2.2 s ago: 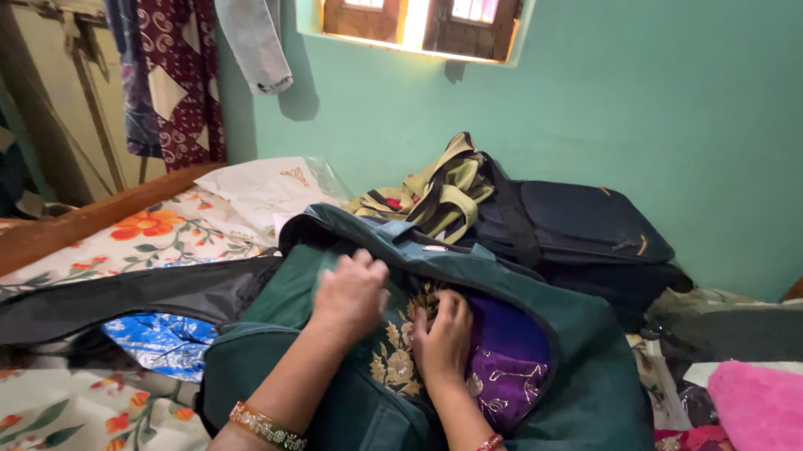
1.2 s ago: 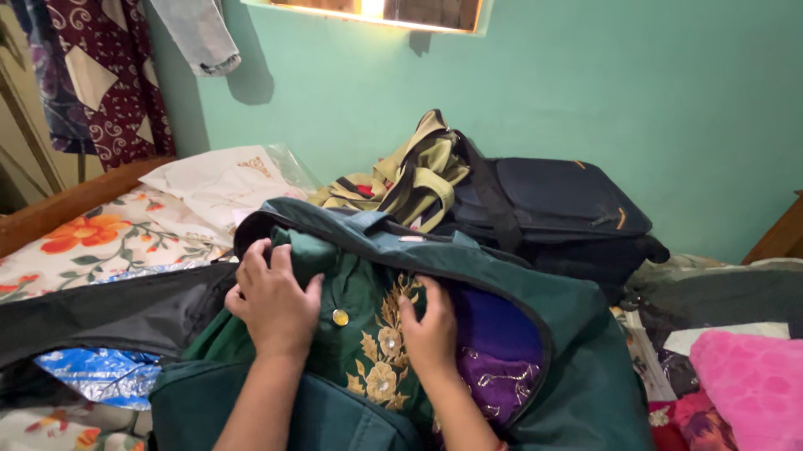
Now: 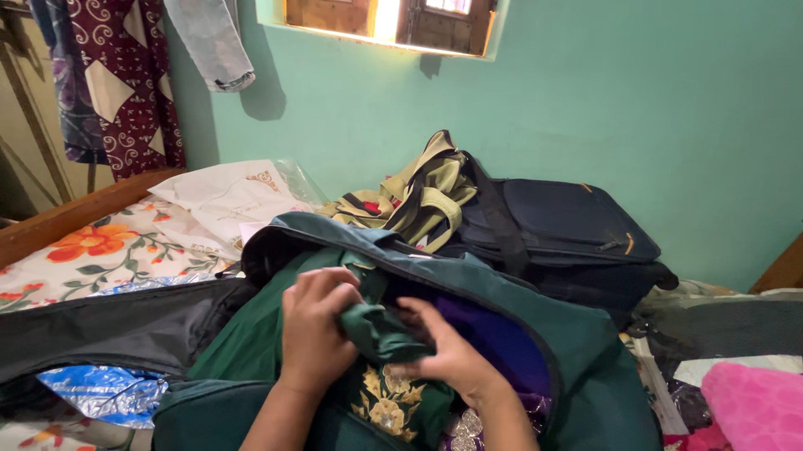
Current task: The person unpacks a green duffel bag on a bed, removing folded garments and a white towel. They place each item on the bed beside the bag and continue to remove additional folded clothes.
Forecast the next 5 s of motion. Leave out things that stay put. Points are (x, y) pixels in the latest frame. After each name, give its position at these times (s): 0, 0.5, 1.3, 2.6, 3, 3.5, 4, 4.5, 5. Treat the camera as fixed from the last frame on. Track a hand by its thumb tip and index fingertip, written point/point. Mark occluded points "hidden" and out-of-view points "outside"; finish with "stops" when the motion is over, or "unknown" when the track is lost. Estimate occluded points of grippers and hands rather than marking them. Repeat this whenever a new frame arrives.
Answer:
green garment with gold embroidery: (354, 357) (351, 346) (353, 340) (344, 339) (361, 245) (282, 224) (202, 281) (70, 329) outside
left hand: (362, 319)/(356, 309) (335, 289)/(318, 253) (326, 300)/(281, 281) (325, 289)/(306, 266) (286, 265)/(265, 231) (207, 288)/(242, 238) (134, 284)/(113, 254) (1, 363)/outside outside
right hand: (398, 373)/(396, 309) (395, 344)/(392, 325) (406, 323)/(405, 317) (378, 358)/(380, 323) (417, 264)/(413, 232) (320, 229)/(318, 185) (271, 287)/(274, 230) (164, 336)/(87, 294) outside

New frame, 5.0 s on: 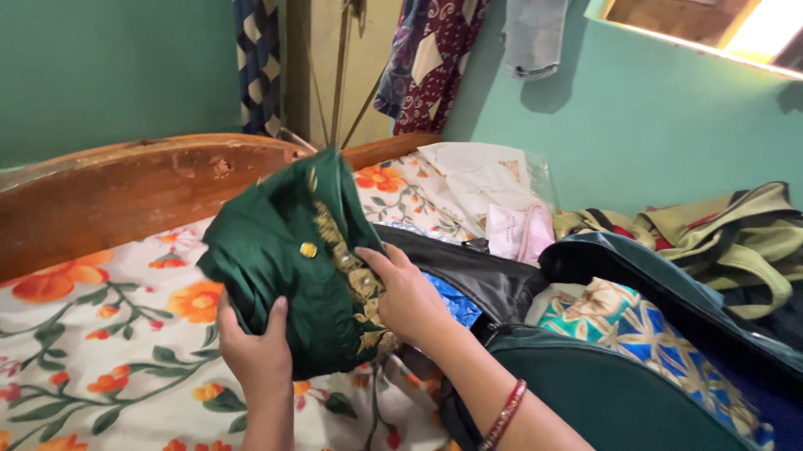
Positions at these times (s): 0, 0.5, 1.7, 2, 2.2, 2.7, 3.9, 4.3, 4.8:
green garment with gold embroidery: (305, 263) (276, 317) (236, 292) (242, 295) (238, 295) (236, 297) (252, 305) stops
left hand: (283, 304)/(230, 290) (276, 347)/(221, 332) (261, 289)/(241, 262) (266, 300)/(249, 279) (264, 314)/(244, 286) (291, 340)/(268, 318) (295, 347)/(280, 323) (396, 325)/(382, 306) (525, 324)/(514, 299)
right hand: (389, 294)/(358, 251) (358, 370)/(341, 325) (319, 382)/(302, 341) (326, 380)/(306, 342) (335, 379)/(309, 347) (333, 374)/(314, 343) (353, 379)/(330, 345) (445, 334)/(433, 296) (605, 393)/(596, 346)

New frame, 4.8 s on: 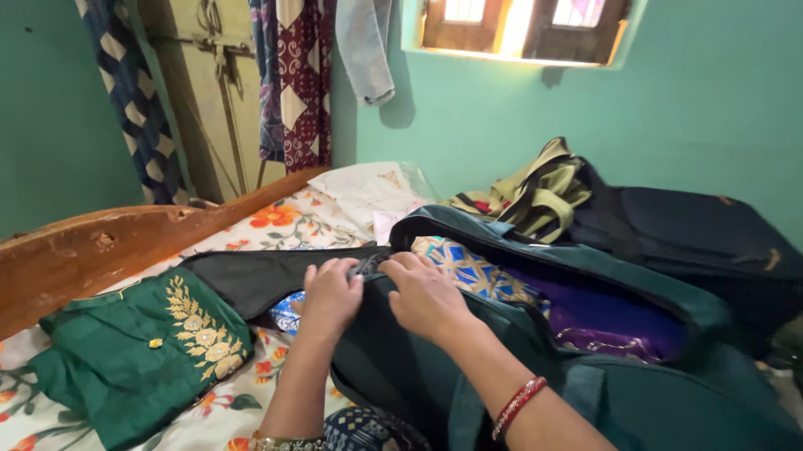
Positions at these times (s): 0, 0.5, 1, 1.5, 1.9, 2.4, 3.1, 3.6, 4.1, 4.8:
blue, teal and gold patterned cloth: (470, 269) (470, 269) (470, 269) (470, 269) (470, 269) (459, 305) (465, 293) (460, 311) (463, 317) (457, 314)
green duffel bag: (546, 351) (546, 351) (546, 351) (534, 342) (523, 316) stops
left hand: (360, 277)/(354, 262) (413, 309)/(414, 268) (436, 289)/(434, 284) (470, 328)/(467, 308) (445, 288)/(439, 279) (445, 300)/(407, 259) (447, 287)/(450, 272) (449, 287)/(415, 269) (445, 289)/(440, 292) (444, 284)/(436, 282)
right hand: (392, 296)/(381, 268) (448, 317)/(455, 287) (415, 383)/(404, 345) (463, 309)/(459, 318) (434, 247)/(437, 250) (458, 266)/(464, 259) (465, 274)/(486, 241) (472, 276)/(487, 250) (458, 284)/(476, 258) (459, 276)/(467, 266)

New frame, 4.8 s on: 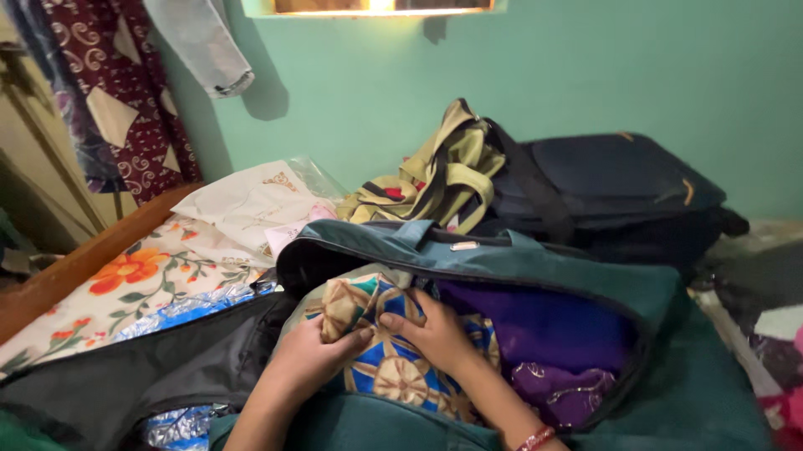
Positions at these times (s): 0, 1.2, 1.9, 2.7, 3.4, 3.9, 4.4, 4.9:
blue, teal and gold patterned cloth: (395, 351) (389, 347) (335, 321) (339, 335) (339, 329) (347, 331) (424, 356) (415, 365)
left hand: (366, 337)/(357, 329) (363, 302)/(364, 301) (265, 292)/(233, 284) (418, 427)/(399, 320) (439, 377)/(399, 307) (362, 326)/(370, 298) (389, 287)/(397, 288) (478, 389)/(437, 324)
right hand: (383, 320)/(392, 297) (403, 304)/(406, 284) (388, 363)/(385, 330) (422, 349)/(450, 352) (439, 342)/(438, 331) (455, 318)/(437, 343) (482, 306)/(429, 305) (494, 308)/(478, 308)

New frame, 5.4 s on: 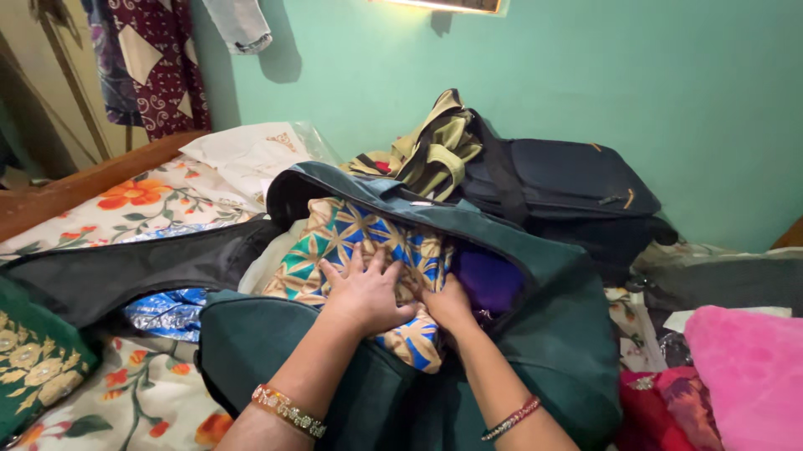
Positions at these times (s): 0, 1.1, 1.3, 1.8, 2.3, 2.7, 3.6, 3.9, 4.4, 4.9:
blue, teal and gold patterned cloth: (370, 276) (351, 266) (351, 266) (368, 261) (360, 277) (368, 255) (230, 198) (104, 231) outside outside
green duffel bag: (420, 313) (402, 325) (399, 326) (409, 323) (452, 261) stops
left hand: (416, 312)/(397, 259) (251, 284)/(248, 312) (284, 284)/(259, 324) (352, 268)/(344, 255) (346, 300)/(336, 275) (317, 254)/(286, 221) (222, 191)/(280, 184) (116, 212)/(172, 175) (12, 263)/(68, 229) (25, 262)/(56, 226)
right hand: (413, 286)/(435, 278) (312, 347)/(316, 325) (290, 391)/(288, 371) (339, 320)/(341, 323) (294, 351)/(288, 319) (397, 256)/(376, 218) (255, 165)/(250, 135) (79, 206)/(103, 159) outside outside

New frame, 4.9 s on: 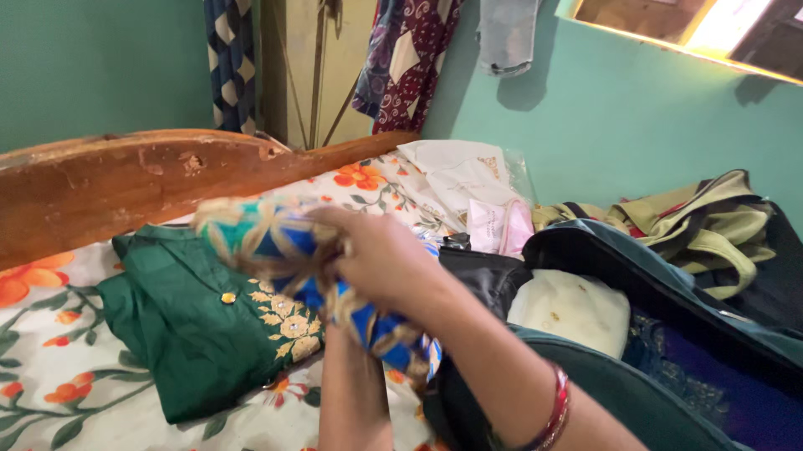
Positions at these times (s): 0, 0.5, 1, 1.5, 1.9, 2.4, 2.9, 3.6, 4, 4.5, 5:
blue, teal and gold patterned cloth: (314, 276) (218, 195) (202, 265) (229, 267) (230, 283) (223, 285) (216, 285) (222, 278) stops
green duffel bag: (634, 357) (634, 357) (634, 357) (634, 357) (634, 357) (634, 357) (634, 357) (634, 357) (634, 357) outside outside
left hand: (336, 240)/(364, 212) (211, 254)/(241, 225) (173, 271)/(190, 294) (231, 283)/(212, 272) (165, 292)/(143, 285) (261, 291)/(258, 265) (257, 303)/(251, 275) (390, 289)/(359, 246) (554, 280)/(529, 240) (570, 338)/(558, 325) (684, 366)/(690, 348)
right hand: (333, 277)/(313, 219) (328, 245)/(285, 232) (295, 317)/(263, 285) (272, 325)/(243, 287) (239, 328)/(237, 291) (280, 340)/(264, 301) (299, 375)/(282, 325) (426, 375)/(400, 351) (584, 317)/(574, 310) (570, 358)/(558, 356) (615, 338)/(625, 327)

